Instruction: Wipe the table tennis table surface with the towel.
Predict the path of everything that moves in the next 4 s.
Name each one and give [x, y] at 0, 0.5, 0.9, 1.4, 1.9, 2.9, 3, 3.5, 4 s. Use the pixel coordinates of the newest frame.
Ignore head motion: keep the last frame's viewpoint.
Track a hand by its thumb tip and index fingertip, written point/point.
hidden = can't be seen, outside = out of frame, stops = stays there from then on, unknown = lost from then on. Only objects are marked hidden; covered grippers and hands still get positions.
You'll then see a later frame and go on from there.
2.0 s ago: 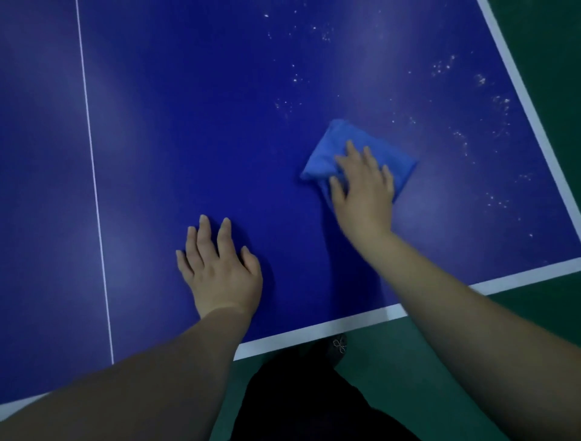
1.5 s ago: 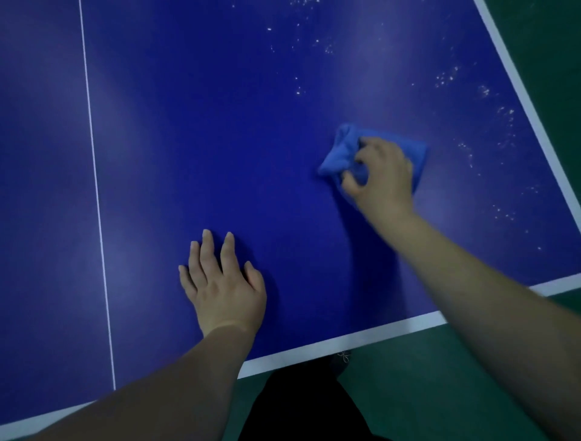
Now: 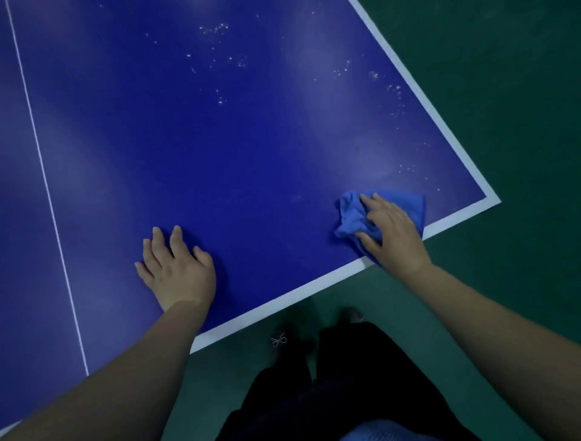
blue towel: [379, 223] [418, 173] [354, 171] [319, 161] [300, 191] [398, 159] [398, 109] [364, 62] [327, 79]
left hand: [193, 253]/[173, 234] [248, 256]/[222, 252] [244, 258]/[217, 256] [231, 273]/[210, 266] [193, 311]/[163, 311] [315, 241]/[286, 231] [325, 225]/[297, 216] [333, 214]/[305, 216] [332, 214]/[305, 217]
right hand: [355, 236]/[363, 225] [404, 192]/[406, 181] [348, 195]/[338, 178] [317, 185]/[307, 170] [307, 217]/[297, 206] [395, 181]/[385, 167] [387, 125]/[380, 106] [357, 81]/[348, 69] [324, 100]/[312, 91]

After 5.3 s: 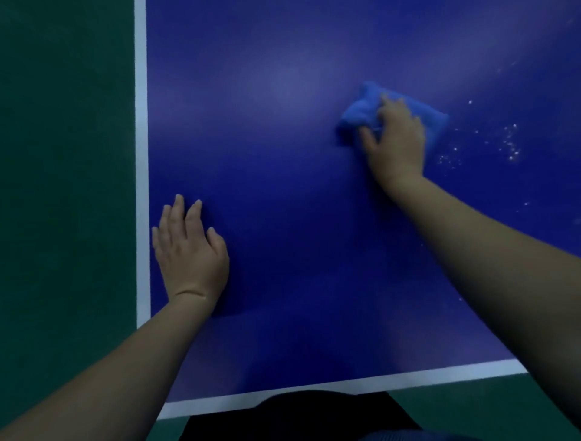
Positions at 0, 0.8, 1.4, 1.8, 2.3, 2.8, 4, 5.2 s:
blue towel: [392, 121] [414, 120] [447, 199] [424, 190] [411, 218] [389, 229] [394, 282] [321, 261]
left hand: [208, 231]/[193, 204] [206, 232]/[193, 206] [206, 232]/[192, 205] [208, 231]/[194, 204] [202, 301]/[193, 267] stops
right hand: [364, 127]/[380, 107] [385, 128]/[396, 117] [416, 198]/[435, 186] [393, 195]/[407, 187] [379, 223]/[391, 215] [358, 240]/[371, 230] [354, 283]/[369, 276] [318, 280]/[316, 256]

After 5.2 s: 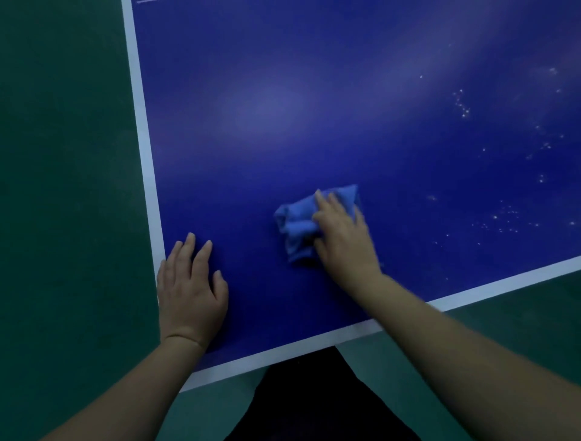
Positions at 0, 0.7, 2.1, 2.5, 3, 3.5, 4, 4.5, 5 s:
blue towel: [320, 222] [415, 252] [460, 167] [421, 185] [345, 221] [372, 276] [395, 264] [476, 222] [482, 180]
left hand: [214, 273]/[204, 246] [215, 272]/[204, 244] [287, 269]/[269, 244] [275, 269]/[261, 247] [209, 305]/[186, 280] [207, 304]/[188, 278] [218, 302]/[198, 276] [373, 224]/[355, 198] [381, 210]/[359, 190]
right hand: [319, 239]/[315, 219] [401, 252]/[409, 248] [449, 170]/[456, 161] [413, 190]/[417, 180] [346, 237]/[341, 216] [376, 291]/[369, 276] [391, 278]/[394, 270] [472, 236]/[472, 225] [486, 190]/[480, 173]

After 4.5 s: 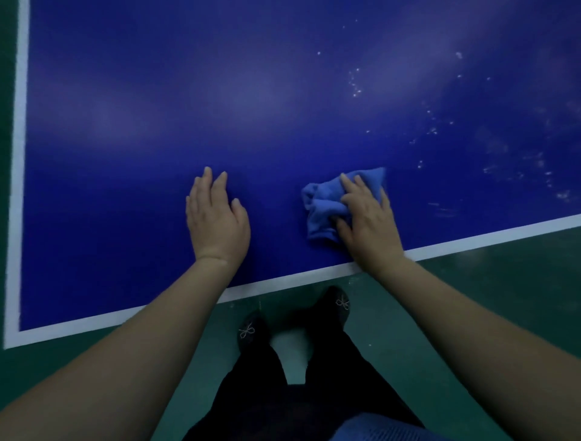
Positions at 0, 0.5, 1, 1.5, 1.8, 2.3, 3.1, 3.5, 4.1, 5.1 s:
blue towel: [344, 205] [361, 163] [366, 104] [379, 69] [329, 49] [387, 36] [357, 105] [332, 146] [425, 138] [562, 177]
left hand: [231, 199]/[218, 172] [249, 186]/[231, 166] [247, 188]/[230, 167] [249, 189]/[230, 170] [251, 187]/[231, 169] [250, 188]/[230, 172] [250, 187]/[230, 172] [249, 188]/[231, 169] [250, 188]/[233, 168] [374, 175]/[355, 156]
right hand: [339, 218]/[341, 207] [362, 174]/[361, 156] [360, 111]/[362, 97] [370, 71]/[379, 65] [326, 52]/[328, 40] [380, 33]/[391, 27] [356, 114]/[357, 105] [332, 163]/[332, 151] [419, 144]/[424, 136] [556, 178]/[558, 176]

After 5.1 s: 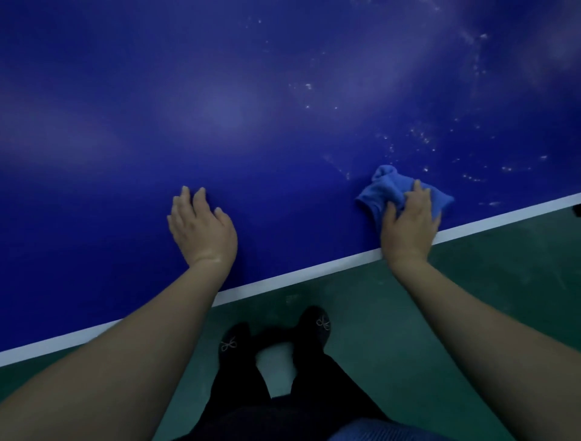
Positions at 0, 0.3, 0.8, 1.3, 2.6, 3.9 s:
blue towel: [400, 202] [370, 189] [380, 141] [341, 117] [372, 94] [325, 59]
left hand: [214, 210]/[198, 191] [218, 208]/[198, 194] [217, 208]/[195, 191] [217, 210]/[196, 193] [219, 212]/[197, 195] [204, 82]/[188, 70]
right hand: [394, 203]/[400, 200] [366, 195]/[368, 185] [371, 145]/[376, 140] [331, 119]/[338, 114] [364, 94]/[375, 89] [318, 61]/[325, 57]

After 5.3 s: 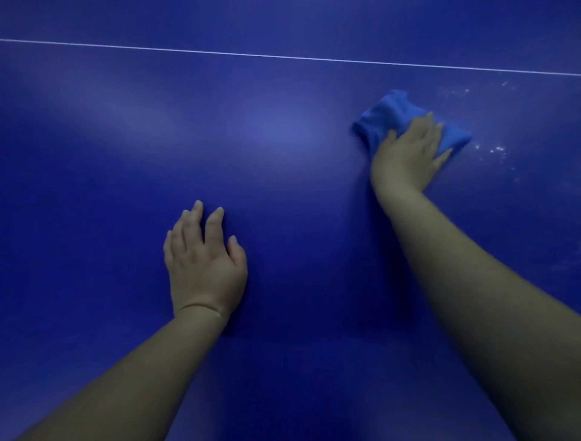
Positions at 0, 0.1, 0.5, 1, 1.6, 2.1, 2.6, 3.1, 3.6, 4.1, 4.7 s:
blue towel: [407, 132] [357, 129] [424, 147] [415, 178] [466, 127] [481, 78] [569, 98] outside outside [565, 204] [470, 202]
left hand: [229, 239]/[215, 214] [229, 239]/[215, 214] [228, 242]/[215, 216] [228, 241]/[214, 216] [339, 214]/[326, 182] [335, 215]/[322, 187] [339, 218]/[324, 190] [341, 218]/[323, 189] [341, 217]/[322, 188] [334, 216]/[322, 188] [332, 217]/[321, 189]
right hand: [396, 132]/[419, 120] [351, 134]/[362, 114] [413, 148]/[429, 137] [409, 182]/[419, 168] [460, 128]/[469, 117] [477, 75]/[489, 67] [565, 91]/outside outside outside [550, 202]/[565, 196] [462, 207]/[469, 193]

